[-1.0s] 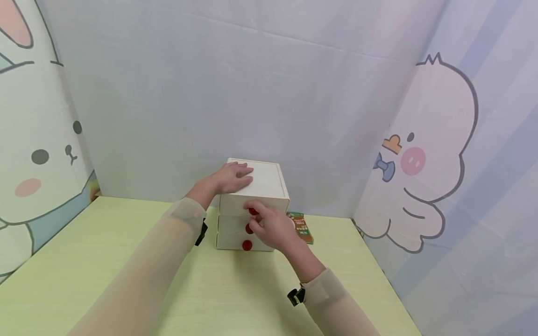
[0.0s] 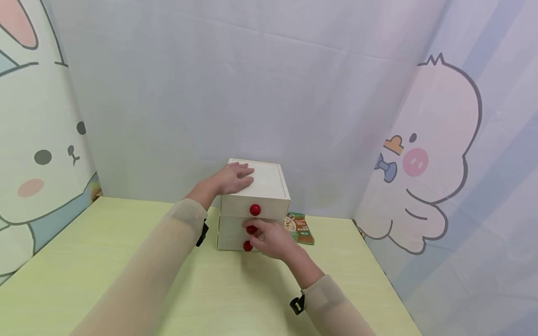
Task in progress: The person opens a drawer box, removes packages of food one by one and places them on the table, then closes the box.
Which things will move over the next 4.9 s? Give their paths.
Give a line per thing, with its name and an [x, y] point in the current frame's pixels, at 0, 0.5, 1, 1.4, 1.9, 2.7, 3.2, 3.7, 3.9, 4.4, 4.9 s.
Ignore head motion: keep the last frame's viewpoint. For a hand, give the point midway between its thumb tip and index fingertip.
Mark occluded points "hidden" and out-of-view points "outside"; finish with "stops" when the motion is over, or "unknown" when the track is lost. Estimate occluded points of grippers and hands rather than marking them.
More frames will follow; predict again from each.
white middle drawer with red knob: [251, 227] [253, 228] [252, 228] [252, 228] [252, 228] [252, 229] [253, 234] [252, 236] [252, 237] [253, 239] [253, 242]
right hand: [247, 237] [244, 238] [244, 237] [243, 237] [243, 237] [245, 238] [244, 246] [244, 251] [245, 252] [246, 255] [247, 260]

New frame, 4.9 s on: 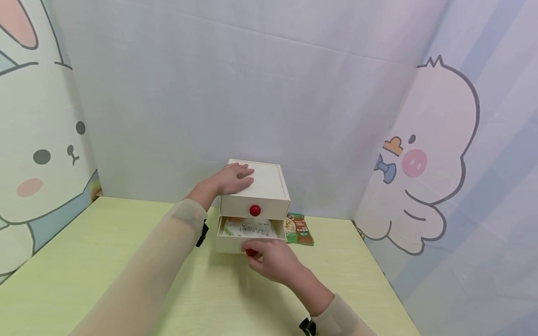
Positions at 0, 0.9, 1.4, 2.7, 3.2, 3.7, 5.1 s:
white middle drawer with red knob: [251, 241] [252, 246] [251, 249] [251, 256] [251, 259] [251, 263] [250, 266]
right hand: [246, 259] [245, 268] [245, 273] [244, 285] [244, 291] [244, 296] [242, 305]

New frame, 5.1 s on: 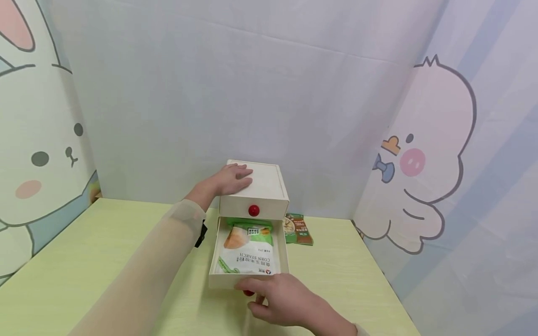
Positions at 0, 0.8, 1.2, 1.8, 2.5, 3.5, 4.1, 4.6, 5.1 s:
green and white corn starch packet: [247, 249] [247, 249] [247, 249] [247, 245] [248, 240] [251, 244] [272, 240] [295, 234] [309, 229]
right hand: [241, 305] [243, 254] [240, 256] [240, 253] [248, 251] [268, 245] [290, 239] [315, 233] [327, 228]

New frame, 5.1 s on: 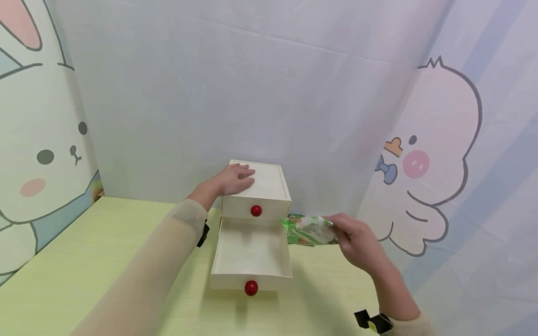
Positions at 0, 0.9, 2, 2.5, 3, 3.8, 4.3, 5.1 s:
green and white corn starch packet: [310, 230] [334, 228] [331, 233] [330, 231] [331, 234] stops
right hand: [328, 229] [349, 225] [337, 245] [331, 243] [331, 238] [297, 236] [271, 261] [243, 302]

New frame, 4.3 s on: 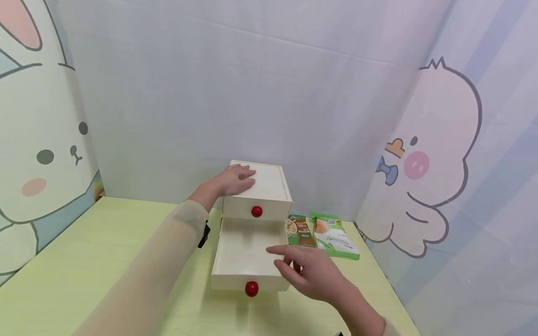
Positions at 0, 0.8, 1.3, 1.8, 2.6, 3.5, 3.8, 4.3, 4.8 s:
white middle drawer with red knob: [252, 266] [252, 266] [252, 266] [253, 267] [251, 264] [251, 258] [251, 256] [251, 249] [252, 244]
right hand: [271, 263] [243, 304] [241, 306] [242, 301] [240, 295] [242, 284] [242, 281] [242, 271] [242, 262]

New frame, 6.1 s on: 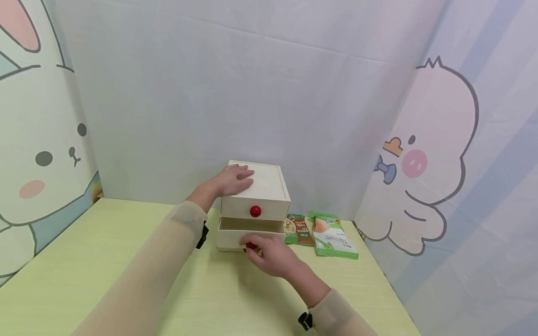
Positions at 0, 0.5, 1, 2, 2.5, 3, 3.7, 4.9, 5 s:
right hand: [243, 251] [243, 248] [243, 245] [243, 239] [243, 239] [242, 242] [244, 256] stops

